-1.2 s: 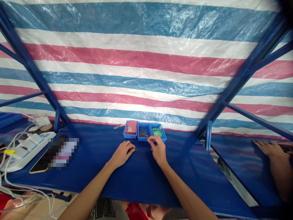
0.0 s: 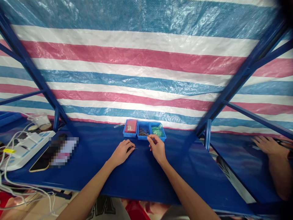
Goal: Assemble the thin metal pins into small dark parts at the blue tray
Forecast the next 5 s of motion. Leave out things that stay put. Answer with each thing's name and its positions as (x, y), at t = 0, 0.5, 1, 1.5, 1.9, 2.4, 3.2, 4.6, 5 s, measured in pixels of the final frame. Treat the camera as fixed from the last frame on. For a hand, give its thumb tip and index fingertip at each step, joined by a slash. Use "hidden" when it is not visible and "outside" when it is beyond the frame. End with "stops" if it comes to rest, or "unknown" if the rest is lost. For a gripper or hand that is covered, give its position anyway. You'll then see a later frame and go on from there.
thin metal pin: (136, 149) (136, 149) (136, 149) (136, 149) (136, 149) (136, 149) (137, 148) (141, 142) (144, 137)
right hand: (148, 137)/(148, 137) (149, 137)/(148, 137) (147, 138)/(148, 139) (148, 137)/(148, 138) (148, 138)/(147, 138) (149, 136)/(148, 141) (138, 149)/(138, 149) (144, 142)/(143, 143) (145, 138)/(143, 139)

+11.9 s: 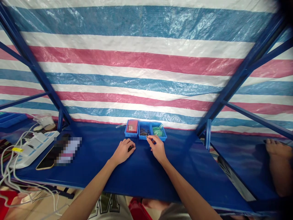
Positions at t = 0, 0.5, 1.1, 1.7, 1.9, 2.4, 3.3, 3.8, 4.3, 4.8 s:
right hand: (148, 138)/(146, 138) (150, 138)/(148, 140) (150, 137)/(150, 138) (149, 139)/(147, 139) (150, 139)/(147, 139) (150, 138)/(149, 139) (150, 137)/(150, 139) (149, 136)/(150, 143) (148, 137)/(148, 141) (150, 136)/(149, 140)

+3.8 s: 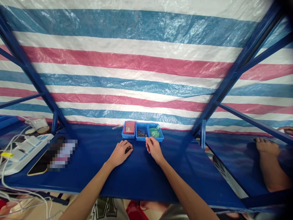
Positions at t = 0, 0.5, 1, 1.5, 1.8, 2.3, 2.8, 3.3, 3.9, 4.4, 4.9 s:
thin metal pin: (146, 138) (146, 140) (147, 137) (135, 150) (135, 150) (140, 143) (144, 138) stops
right hand: (146, 137)/(147, 144) (145, 138)/(146, 142) (147, 137)/(146, 141) (138, 148)/(137, 147) (137, 149)/(137, 151) (142, 143)/(142, 145) (144, 140)/(143, 141) stops

